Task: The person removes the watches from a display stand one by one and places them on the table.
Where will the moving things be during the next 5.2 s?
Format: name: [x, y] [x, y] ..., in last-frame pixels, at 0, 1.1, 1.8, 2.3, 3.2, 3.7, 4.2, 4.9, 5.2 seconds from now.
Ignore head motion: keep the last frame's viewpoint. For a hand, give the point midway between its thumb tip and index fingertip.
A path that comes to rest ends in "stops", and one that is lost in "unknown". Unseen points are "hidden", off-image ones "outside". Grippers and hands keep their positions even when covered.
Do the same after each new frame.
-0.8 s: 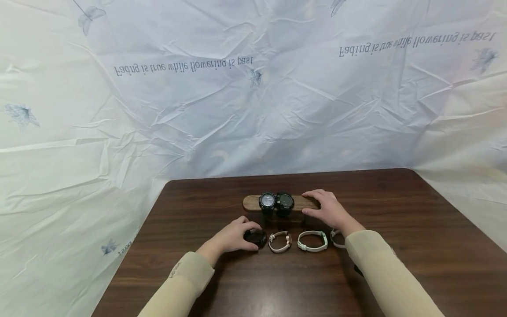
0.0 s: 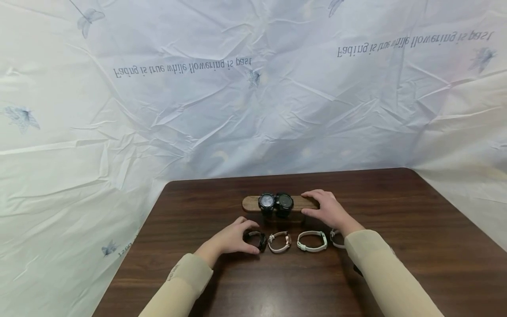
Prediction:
left hand: [261, 240] [255, 233] [249, 218] [250, 210] [263, 203] [270, 203] [272, 203] [267, 202] [265, 202]

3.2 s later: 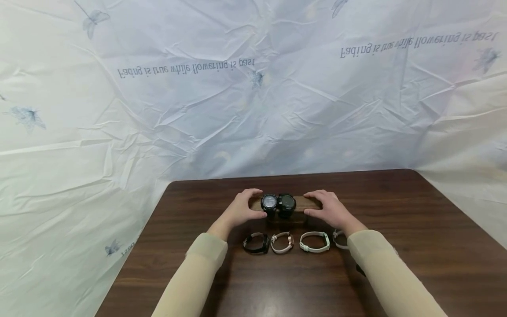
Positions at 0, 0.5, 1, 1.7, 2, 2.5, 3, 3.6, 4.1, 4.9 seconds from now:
large black watch with bluish face: [269, 203] [269, 203] [269, 202] [265, 202] [263, 203] [256, 202] [255, 202] [255, 202] [254, 202] [248, 203]
left hand: [266, 203] [273, 204] [275, 203] [269, 203] [268, 203] [261, 203] [259, 203] [259, 203] [257, 204] [251, 203]

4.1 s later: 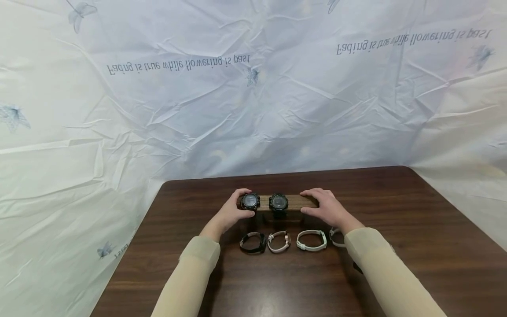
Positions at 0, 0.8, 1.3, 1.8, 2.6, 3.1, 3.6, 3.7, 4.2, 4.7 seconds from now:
large black watch with bluish face: [250, 202] [243, 202] [242, 204] [233, 207] [229, 219] [229, 229] [231, 234] stops
left hand: [254, 203] [247, 203] [244, 204] [235, 208] [232, 221] [231, 230] [235, 235] [235, 235] [236, 236] [234, 232]

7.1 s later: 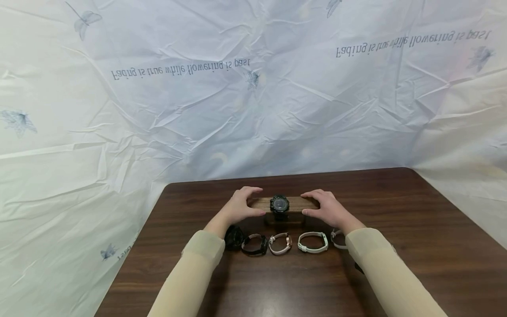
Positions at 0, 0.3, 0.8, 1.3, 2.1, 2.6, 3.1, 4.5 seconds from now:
large black watch with dark face: [280, 204] [280, 204] [280, 204] [279, 204] [270, 204] [262, 204] [258, 204] [253, 205]
left hand: [265, 201] [273, 201] [281, 205] [281, 204] [272, 204] [264, 204] [260, 205] [256, 207]

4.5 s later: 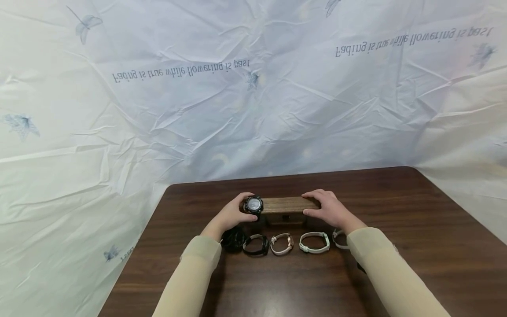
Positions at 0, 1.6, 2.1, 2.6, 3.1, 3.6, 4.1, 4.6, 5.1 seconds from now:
large black watch with dark face: [253, 205] [236, 206] [228, 208] [217, 213] [212, 219] [211, 229] [210, 232] [210, 241] [211, 240]
left hand: [257, 207] [238, 206] [230, 210] [220, 215] [216, 221] [214, 230] [213, 236] [216, 243] [218, 243]

